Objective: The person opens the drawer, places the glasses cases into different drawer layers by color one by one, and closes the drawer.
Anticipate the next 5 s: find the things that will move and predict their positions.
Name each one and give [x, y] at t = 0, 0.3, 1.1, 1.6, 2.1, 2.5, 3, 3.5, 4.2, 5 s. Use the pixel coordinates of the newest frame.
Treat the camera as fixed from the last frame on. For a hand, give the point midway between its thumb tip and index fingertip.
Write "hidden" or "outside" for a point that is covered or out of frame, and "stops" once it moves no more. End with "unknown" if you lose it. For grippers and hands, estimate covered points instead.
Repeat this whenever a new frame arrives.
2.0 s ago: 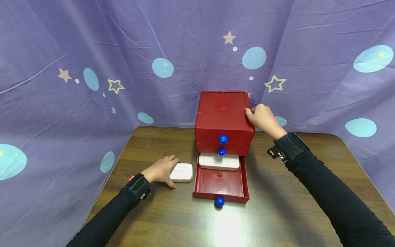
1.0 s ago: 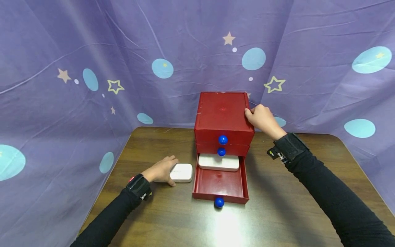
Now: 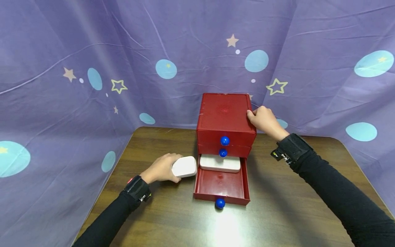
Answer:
white glasses case: [178, 168] [179, 165] [195, 163] [214, 164] [226, 170] [226, 175] [224, 175] [225, 177] [224, 180] [224, 182]
left hand: [185, 171] [186, 168] [205, 166] [224, 169] [236, 175] [236, 180] [231, 179] [230, 182] [228, 185] [225, 190]

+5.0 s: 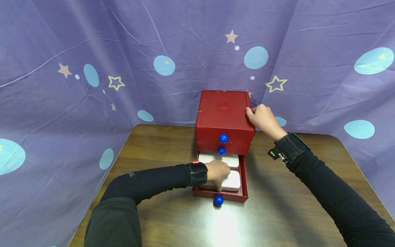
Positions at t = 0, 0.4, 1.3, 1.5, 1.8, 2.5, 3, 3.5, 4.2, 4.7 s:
left hand: [224, 188] [225, 187] [224, 188] [224, 187] [223, 186] [231, 180] [237, 183] [239, 198] [233, 214] [229, 216]

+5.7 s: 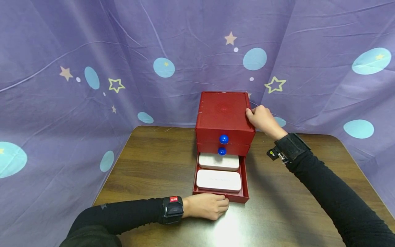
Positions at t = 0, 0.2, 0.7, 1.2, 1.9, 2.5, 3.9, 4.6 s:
white glasses case: [218, 180] [218, 180] [219, 179] [218, 179] [220, 172] [219, 165] [220, 156] hidden
red drawer with blue knob: [220, 192] [220, 192] [221, 192] [220, 191] [222, 183] [221, 175] [221, 160] [223, 158]
left hand: [225, 210] [225, 210] [224, 210] [225, 210] [227, 200] [225, 191] [224, 173] [224, 169]

